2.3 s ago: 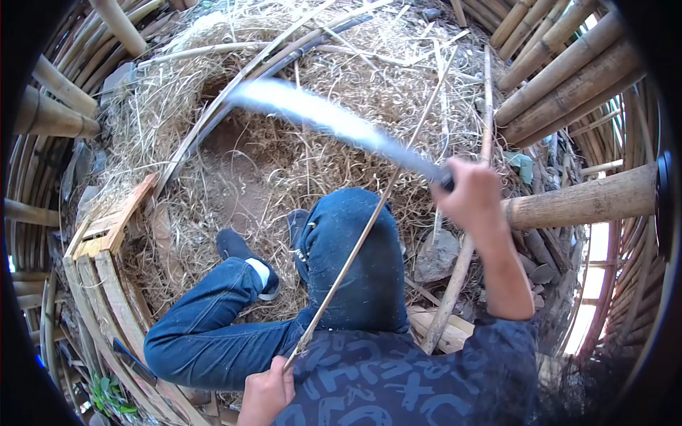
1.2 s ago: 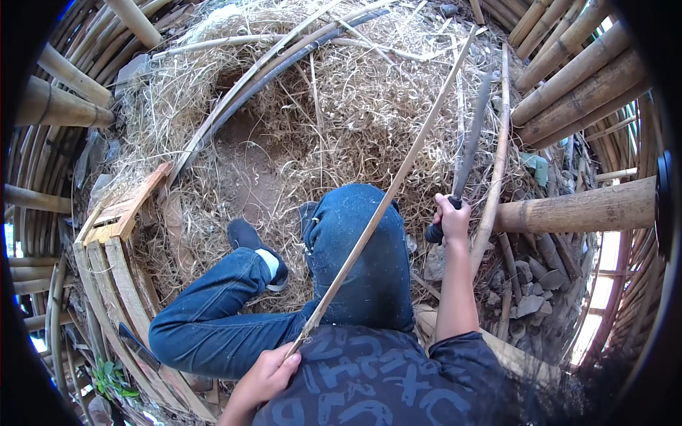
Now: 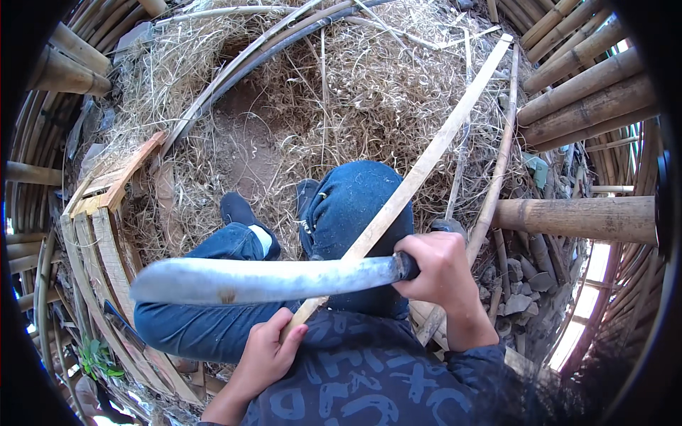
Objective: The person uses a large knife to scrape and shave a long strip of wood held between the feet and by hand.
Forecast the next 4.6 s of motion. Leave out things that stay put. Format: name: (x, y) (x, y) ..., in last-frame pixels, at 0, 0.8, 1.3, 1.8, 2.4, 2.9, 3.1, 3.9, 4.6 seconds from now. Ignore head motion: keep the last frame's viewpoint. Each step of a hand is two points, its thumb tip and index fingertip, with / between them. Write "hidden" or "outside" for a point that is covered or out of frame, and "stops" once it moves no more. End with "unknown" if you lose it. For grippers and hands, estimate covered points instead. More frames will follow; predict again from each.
large machete with black handle: (304, 279) (489, 82) (484, 87) (483, 89) (464, 102) (466, 102) (468, 103) (371, 173) (372, 175)
long bamboo strip: (410, 185) (413, 183) (415, 172) (407, 168) (417, 182) (414, 178) (410, 174) (375, 207) (360, 209)
left hand: (305, 326)/(289, 334) (297, 331)/(285, 333) (298, 331)/(291, 329) (296, 333)/(291, 330) (298, 335)/(293, 324) (300, 330)/(295, 329) (298, 331)/(293, 329) (302, 330)/(296, 332) (305, 320)/(306, 324)
right hand: (397, 271)/(403, 254) (470, 156)/(475, 161) (467, 183)/(476, 172) (472, 183)/(480, 171) (467, 212)/(471, 196) (460, 204)/(464, 186) (456, 215)/(460, 199) (418, 280)/(420, 264) (398, 278)/(400, 261)

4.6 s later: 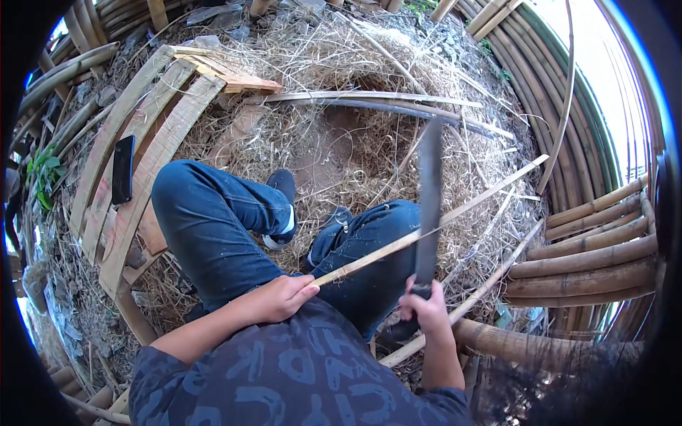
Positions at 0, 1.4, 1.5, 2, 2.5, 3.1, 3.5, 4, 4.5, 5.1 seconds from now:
large machete with black handle: (429, 224) (334, 253) (355, 247) (333, 261) (338, 259) (433, 219) (478, 213) (421, 189) (377, 248) (395, 213)
long bamboo strip: (413, 236) (408, 223) (407, 223) (399, 225) (391, 239) (404, 243) (429, 243) (434, 247) (439, 234) (443, 229)
left hand: (316, 288)/(306, 296) (306, 286)/(299, 298) (305, 286)/(298, 297) (302, 290)/(296, 299) (304, 292)/(297, 301) (316, 275)/(302, 275) (317, 279)/(307, 276) (308, 283)/(298, 291) (346, 270)/(328, 284) (347, 265)/(329, 279)
right hand: (401, 298)/(409, 289) (350, 327)/(354, 317) (353, 319)/(358, 309) (351, 331)/(353, 319) (352, 331)/(357, 319) (395, 290)/(404, 278) (443, 272)/(450, 273) (453, 264)/(462, 257) (432, 272)/(435, 263) (447, 257)/(462, 250)

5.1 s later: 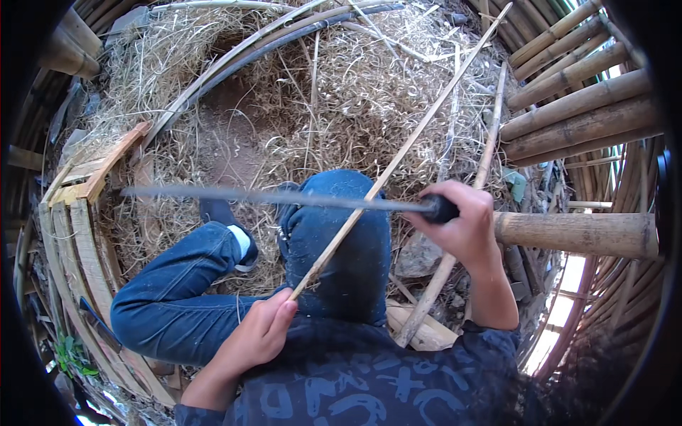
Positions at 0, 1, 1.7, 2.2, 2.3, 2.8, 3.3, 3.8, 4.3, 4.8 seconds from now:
large machete with black handle: (309, 199) (454, 106) (416, 131) (440, 121) (407, 145) (416, 152) (373, 166) (362, 181) (360, 182) (334, 208)
long bamboo strip: (389, 170) (397, 163) (395, 173) (385, 175) (385, 177) (376, 187) (361, 202) (346, 217) (346, 217) (352, 208)
left hand: (293, 300)/(289, 317) (287, 308)/(279, 317) (287, 307)/(280, 316) (292, 302)/(288, 317) (291, 302)/(288, 315) (293, 297)/(288, 309) (296, 293)/(291, 305) (297, 287)/(293, 299) stops
right hand: (412, 211)/(427, 193) (460, 170)/(464, 185) (438, 207)/(444, 208) (437, 212)/(441, 209) (433, 224)/(437, 220) (419, 242)/(422, 238) (402, 271)/(405, 260) (393, 273)/(395, 266) (389, 277)/(393, 273) (390, 284)/(393, 281)

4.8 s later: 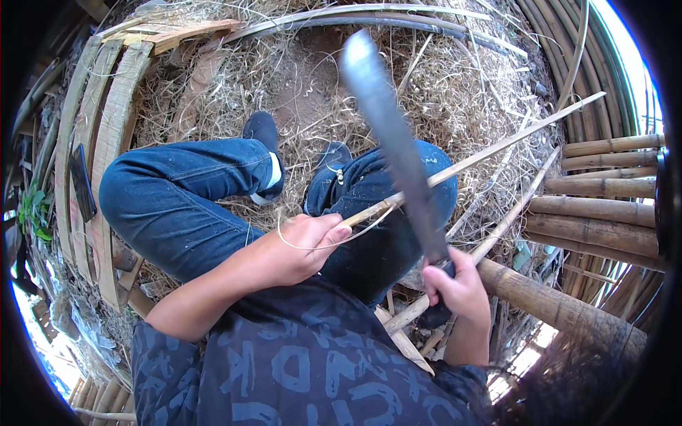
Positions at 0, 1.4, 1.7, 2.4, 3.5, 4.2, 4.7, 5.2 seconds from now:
large machete with black handle: (408, 176) (429, 169) (484, 158) (520, 148) (517, 141) (492, 126) (423, 136) (539, 152)
long bamboo strip: (435, 180) (415, 190) (447, 175) (451, 166) (453, 149) (449, 142) (451, 142) (462, 189)
left hand: (348, 229)/(334, 237) (349, 227)/(328, 241) (332, 232)/(316, 253) (303, 222)/(288, 248) (294, 230)/(279, 238) (295, 227)/(274, 240) (305, 219)/(275, 238) (317, 242)/(288, 255)
right hand: (426, 267)/(426, 266) (430, 261)/(431, 254) (437, 245)/(445, 236) (488, 205)/(494, 204) (499, 218)/(501, 216) (488, 201)/(489, 190) (467, 220)/(465, 206) (518, 204)/(519, 200)

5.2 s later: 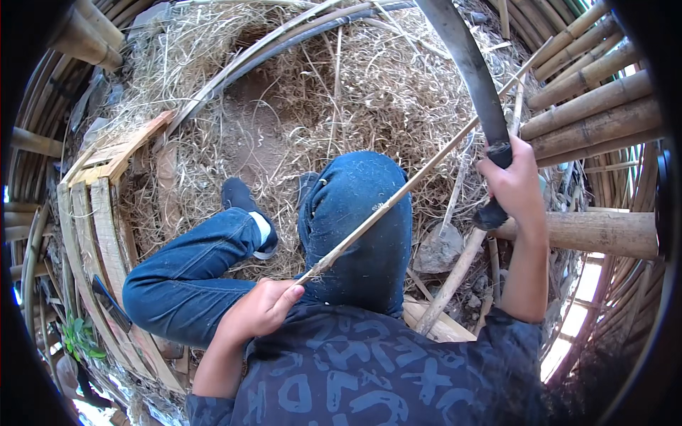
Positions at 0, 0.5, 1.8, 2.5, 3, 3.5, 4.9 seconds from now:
large machete with black handle: (484, 94) (487, 106) (493, 110) (470, 128) (468, 137) (465, 137) (413, 147)
long bamboo strip: (422, 173) (422, 171) (423, 169) (420, 166) (412, 172) (413, 173) (393, 195)
left hand: (301, 285)/(286, 303) (299, 283)/(285, 298) (302, 282)/(292, 295) (302, 283)/(290, 295) (302, 281)/(292, 294) (303, 281)/(293, 293) (307, 280)/(298, 292)
right hand: (486, 161)/(487, 154) (481, 170)/(481, 164) (493, 182)/(497, 173) (484, 211)/(488, 197) (472, 220)/(472, 201) (469, 216)/(469, 200) (424, 257)/(423, 238)

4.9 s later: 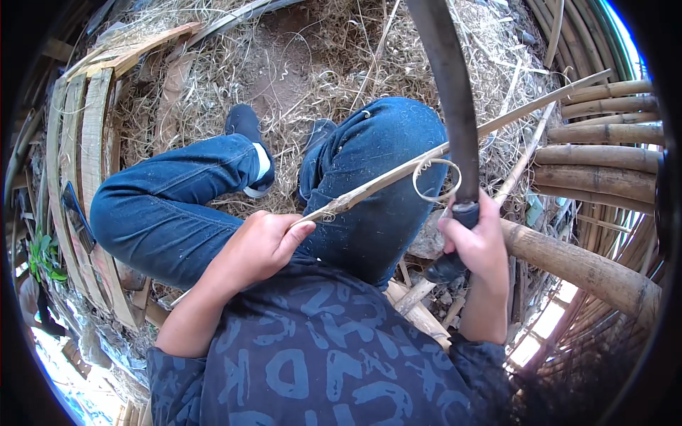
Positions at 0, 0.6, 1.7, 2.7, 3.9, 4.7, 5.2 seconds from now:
large machete with black handle: (459, 117) (452, 126) (443, 133) (410, 156) (372, 173) (385, 167) (387, 168)
long bamboo strip: (428, 157) (418, 163) (406, 171) (391, 178) (392, 172) (397, 170) (400, 171)
left hand: (313, 224)/(295, 237) (312, 224)/(292, 237) (312, 227)/(301, 233) (304, 230)/(301, 233) stops
right hand: (442, 230)/(444, 210) (447, 231)/(453, 213) (430, 244)/(436, 226) (410, 255)/(412, 231) (395, 280)/(394, 261) (400, 271)/(403, 255) (400, 270)/(400, 248)

